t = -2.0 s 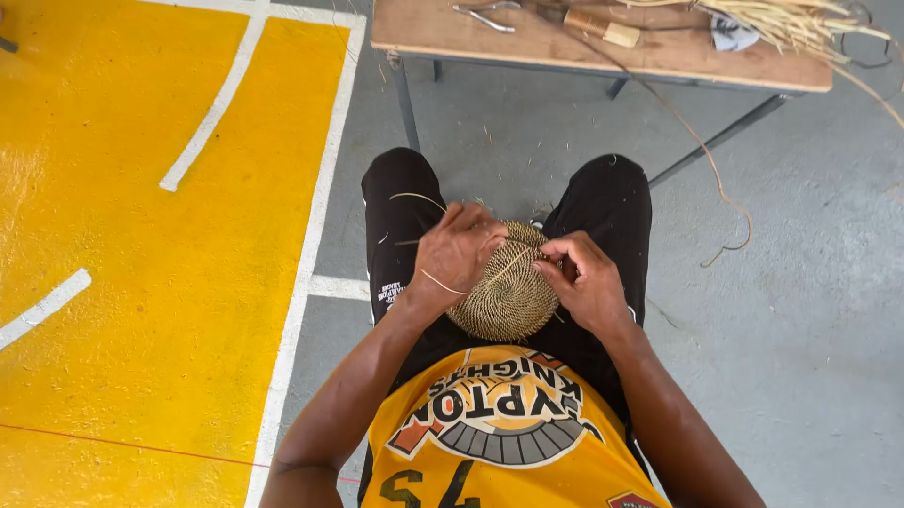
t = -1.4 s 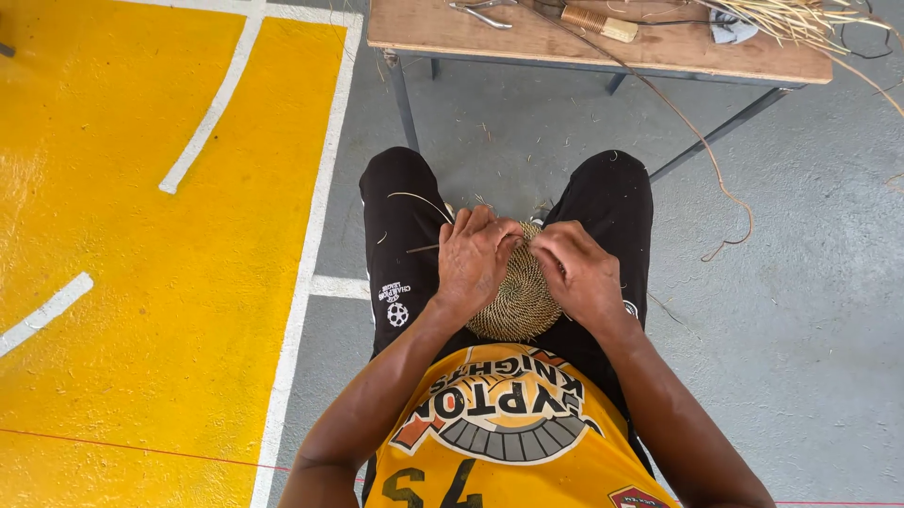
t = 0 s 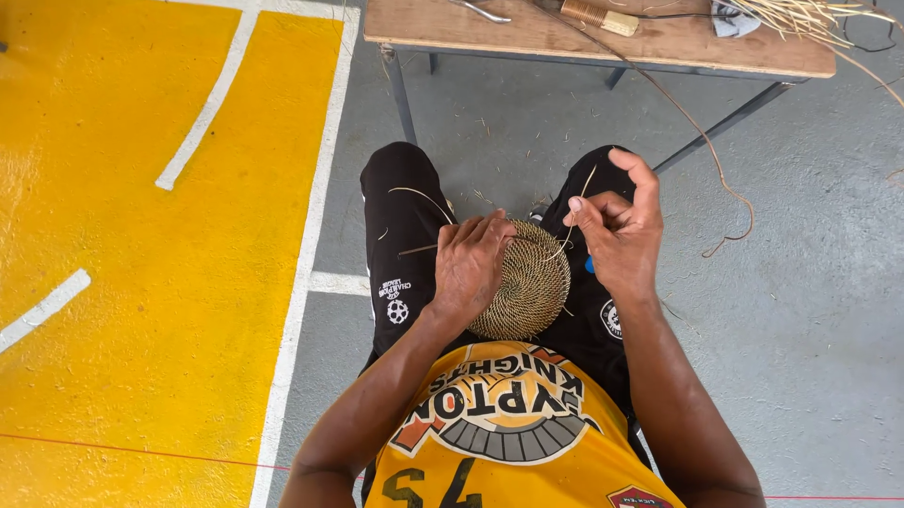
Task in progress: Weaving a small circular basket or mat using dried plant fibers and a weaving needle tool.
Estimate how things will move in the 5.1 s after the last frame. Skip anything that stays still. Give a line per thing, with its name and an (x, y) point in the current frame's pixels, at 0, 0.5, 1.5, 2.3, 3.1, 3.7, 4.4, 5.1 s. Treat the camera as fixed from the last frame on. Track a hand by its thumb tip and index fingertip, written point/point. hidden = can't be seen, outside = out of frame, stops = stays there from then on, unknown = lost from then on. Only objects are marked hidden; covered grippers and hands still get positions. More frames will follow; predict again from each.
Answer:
thin pale weaving fiber strand: (569, 230) (561, 236) (550, 241) (526, 230) (557, 234) (554, 237) (540, 235) (530, 227)
weaving awl with blue end: (590, 264) hidden hidden hidden (575, 275) hidden hidden hidden
left hand: (507, 239)/(507, 226) (512, 237)/(508, 222) (497, 250)/(526, 231) (504, 236)/(509, 223) (518, 246)/(495, 223) (522, 255)/(503, 231) (503, 243)/(513, 227) (499, 244)/(527, 225)
right hand: (574, 197)/(606, 157) (553, 218)/(550, 208) (537, 234)/(533, 228) (514, 259)/(514, 253) (563, 210)/(554, 198) (532, 229)/(532, 219) (540, 238)/(540, 219) (526, 219)/(527, 214)

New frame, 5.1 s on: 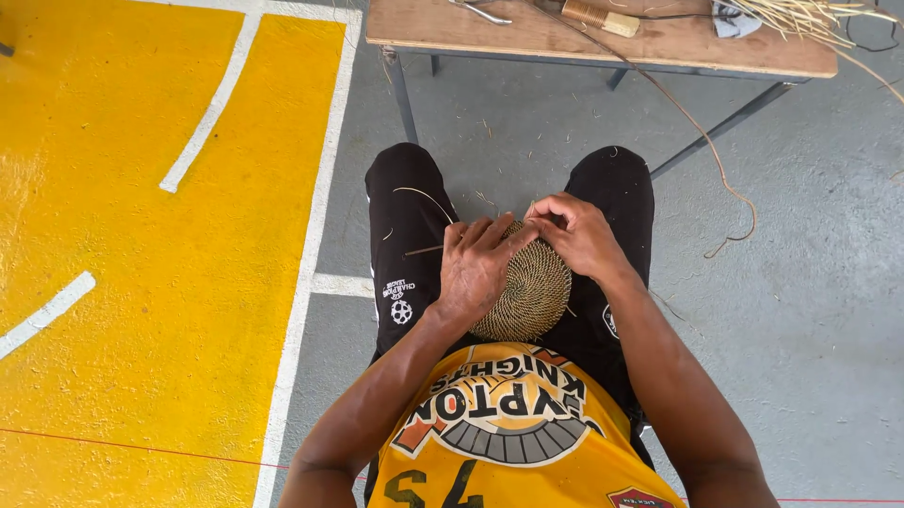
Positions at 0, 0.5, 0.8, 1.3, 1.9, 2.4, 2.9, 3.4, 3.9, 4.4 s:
thin pale weaving fiber strand: (534, 230) (523, 218) (519, 219) (515, 256) (536, 262) (536, 243) (541, 240) (536, 244) (535, 236) (549, 243)
left hand: (503, 247)/(531, 228) (502, 246)/(520, 231) (504, 244)/(521, 227) (506, 244)/(518, 229) (494, 247)/(512, 230) (500, 246)/(506, 228) (502, 249)/(507, 234) (504, 249)/(509, 233) (492, 253)/(516, 230) (502, 240)/(501, 232)
right hand: (530, 222)/(531, 218) (528, 246)/(526, 241) (522, 276)/(525, 276) (523, 279)/(514, 280) (539, 269)/(535, 261) (537, 228)/(531, 215) (536, 228)/(533, 222) (533, 236)/(528, 231) (548, 242)/(546, 228) (520, 269)/(518, 265)

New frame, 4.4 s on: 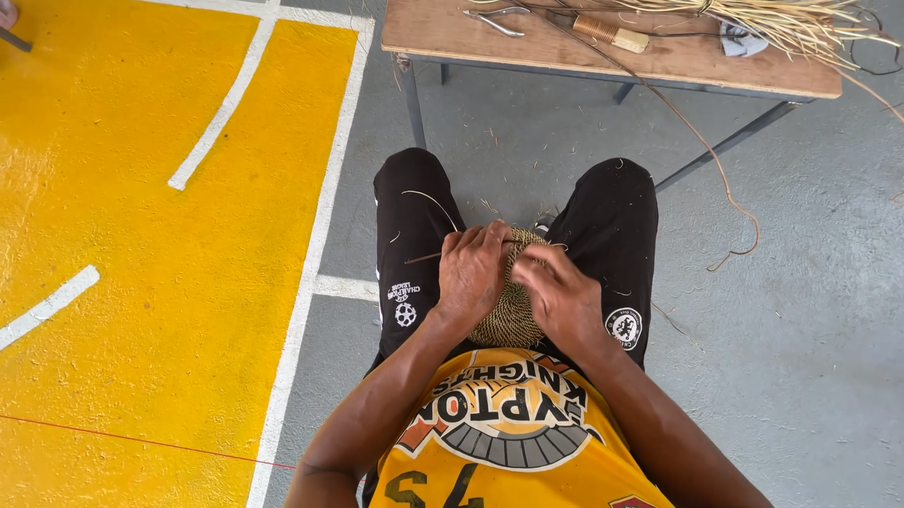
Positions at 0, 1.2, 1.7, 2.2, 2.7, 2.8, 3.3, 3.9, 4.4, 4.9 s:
thin pale weaving fiber strand: (551, 247) (521, 276) (519, 276) (520, 275) (498, 280) (521, 253) (546, 240) stops
left hand: (505, 243)/(503, 236) (525, 250)/(496, 229) (497, 248)/(490, 228) (507, 259)/(483, 250) (516, 242)/(523, 234) (520, 244)/(522, 239) (519, 248)/(516, 245) (535, 256)/(522, 245) (514, 248)/(516, 241) (513, 247)/(516, 241)
right hand: (522, 273)/(520, 268) (547, 263)/(559, 258) (548, 263)/(559, 259) (543, 257)/(557, 262) (536, 260)/(551, 240) (529, 270)/(536, 252) (563, 217)/(566, 217) (548, 221)/(543, 208) (557, 223)/(554, 211) (553, 227)/(550, 217)

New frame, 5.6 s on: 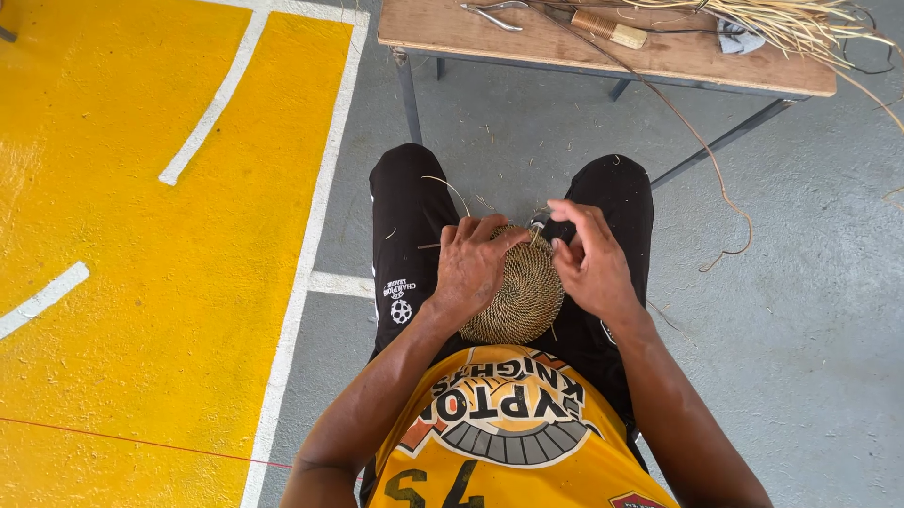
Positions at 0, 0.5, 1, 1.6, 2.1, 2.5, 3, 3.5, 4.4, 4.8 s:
thin pale weaving fiber strand: (537, 236) (544, 260) (483, 270) (526, 229) (555, 214) (539, 234) (541, 238) (540, 244) (525, 245) (520, 246)
left hand: (499, 248)/(524, 235) (516, 245)/(510, 234) (507, 242)/(496, 236) (510, 244)/(509, 237) (535, 256)/(516, 246) (530, 253)/(518, 241) (516, 248)/(517, 240) (507, 253)/(536, 226) (497, 253)/(526, 229) (497, 250)/(518, 224)
right hand: (549, 247)/(551, 206) (526, 287)/(519, 288) (562, 225)/(563, 215) (527, 251)/(529, 248) (553, 225)/(566, 197) (546, 222)/(541, 208) (551, 226)/(546, 213) (542, 241)/(537, 236) (528, 256)/(527, 245) (524, 256)/(527, 242)

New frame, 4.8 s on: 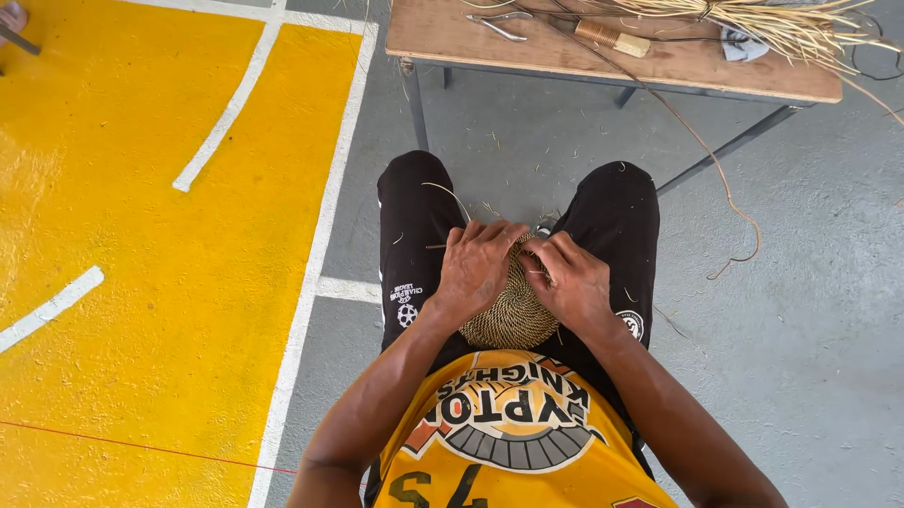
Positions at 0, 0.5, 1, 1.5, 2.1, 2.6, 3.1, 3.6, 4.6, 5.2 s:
thin pale weaving fiber strand: (523, 248) (521, 249) (549, 276) (534, 268) (533, 271) (529, 272) (498, 253) (511, 247) (538, 258) (533, 255)
left hand: (501, 253)/(521, 227) (499, 254)/(513, 216) (515, 251)/(508, 247) (523, 262)/(507, 236) (528, 261)/(505, 239) (508, 253)/(506, 249) (471, 244)/(478, 237) (496, 249)/(501, 237) (535, 254)/(506, 248) (519, 244)/(518, 240)
right hand: (527, 259)/(530, 244) (525, 254)/(527, 247) (525, 310)/(530, 303) (554, 266)/(565, 262) (554, 265)/(563, 267) (555, 267)/(563, 266) (554, 265)/(562, 264) (552, 265)/(560, 265) stops

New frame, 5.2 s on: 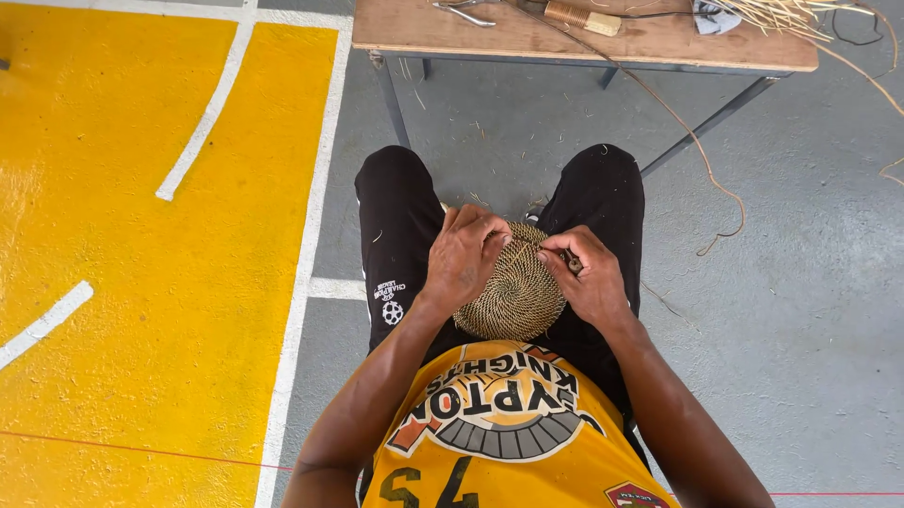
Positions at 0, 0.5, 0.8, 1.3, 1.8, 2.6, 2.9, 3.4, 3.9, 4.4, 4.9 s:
thin pale weaving fiber strand: (520, 247) (510, 249) (528, 245) (528, 230) (531, 232) (531, 233) (531, 235) (530, 232) (527, 232) (511, 231) (510, 244)
weaving awl with blue end: (573, 264) (567, 263) (563, 262) (567, 222) (566, 235) (565, 239) (564, 239) (564, 234) (565, 248) hidden hidden
left hand: (505, 236)/(504, 232) (508, 237)/(505, 236) (517, 241)/(508, 240) (522, 246)/(502, 238) (508, 241)/(504, 232) (507, 243)/(504, 238) (507, 242)/(503, 237) (502, 244)/(524, 218) (493, 247)/(517, 226) (489, 246)/(511, 229) (494, 241)/(511, 230)
right hand: (541, 255)/(546, 248) (516, 259)/(524, 257) (537, 247)/(542, 242) (534, 212)/(540, 189) (535, 222)/(529, 212) (537, 224)/(529, 214) (535, 229)/(527, 218) (532, 236)/(528, 230) (529, 246)/(525, 220) (513, 241)/(517, 221) (511, 252)/(519, 244)

